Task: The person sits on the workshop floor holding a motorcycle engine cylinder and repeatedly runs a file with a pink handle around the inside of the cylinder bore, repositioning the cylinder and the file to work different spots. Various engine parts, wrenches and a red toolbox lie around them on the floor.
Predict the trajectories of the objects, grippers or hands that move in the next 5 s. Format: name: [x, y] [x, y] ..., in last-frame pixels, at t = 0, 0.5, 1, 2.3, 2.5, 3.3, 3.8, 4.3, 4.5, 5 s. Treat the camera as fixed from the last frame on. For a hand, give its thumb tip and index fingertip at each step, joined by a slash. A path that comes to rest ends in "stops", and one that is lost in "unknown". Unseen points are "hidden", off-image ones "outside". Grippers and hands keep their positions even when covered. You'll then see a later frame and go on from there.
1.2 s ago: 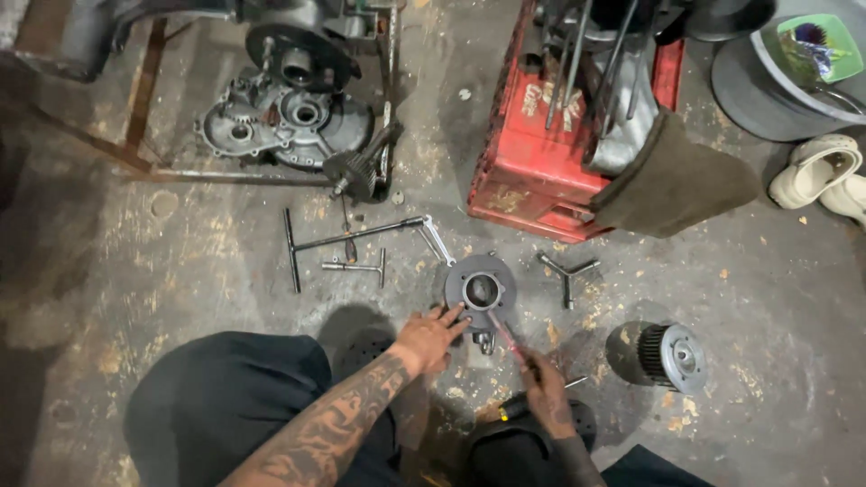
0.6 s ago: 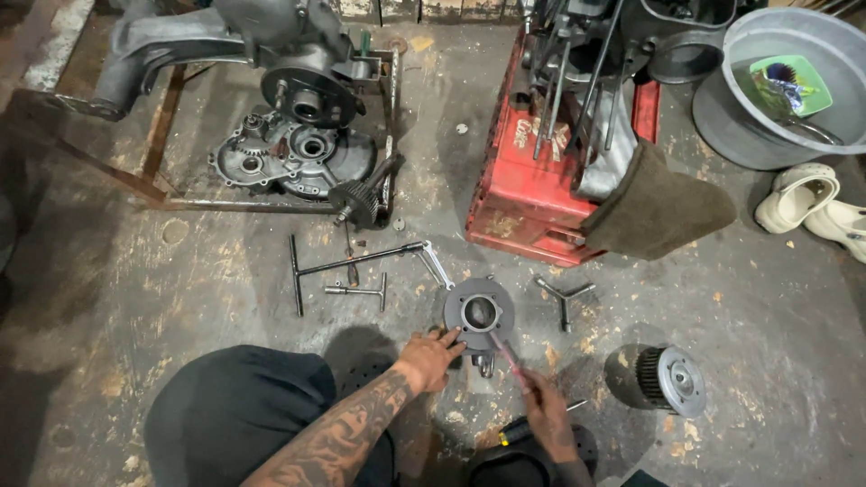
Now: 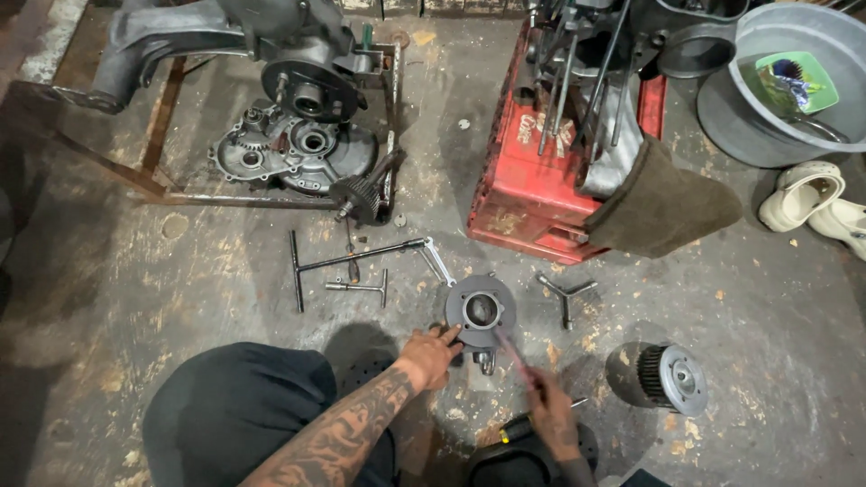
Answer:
pink-handled file: [516, 358] [514, 365] [503, 370] [497, 368] [516, 368] [515, 361] [501, 368] [515, 363] [515, 356] [497, 367]
right hand: [527, 390]/[522, 371] [523, 393]/[515, 373] [523, 397]/[517, 378] [519, 398]/[514, 379] [526, 391]/[523, 380] [525, 393]/[519, 381] [520, 398]/[515, 385] [524, 390]/[521, 378] [525, 390]/[519, 379] [517, 398]/[507, 386]

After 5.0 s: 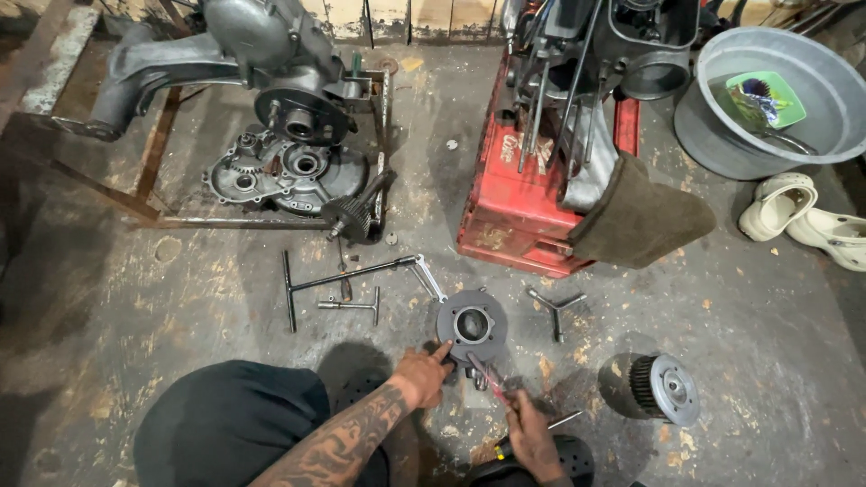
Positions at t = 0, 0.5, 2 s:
pink-handled file: [491, 379] [514, 369] [485, 367]
left hand: [430, 393]/[446, 366] [430, 389]/[448, 363] [428, 370]/[440, 348]
right hand: [512, 410]/[502, 398] [522, 401]/[518, 389] [502, 390]/[505, 375]

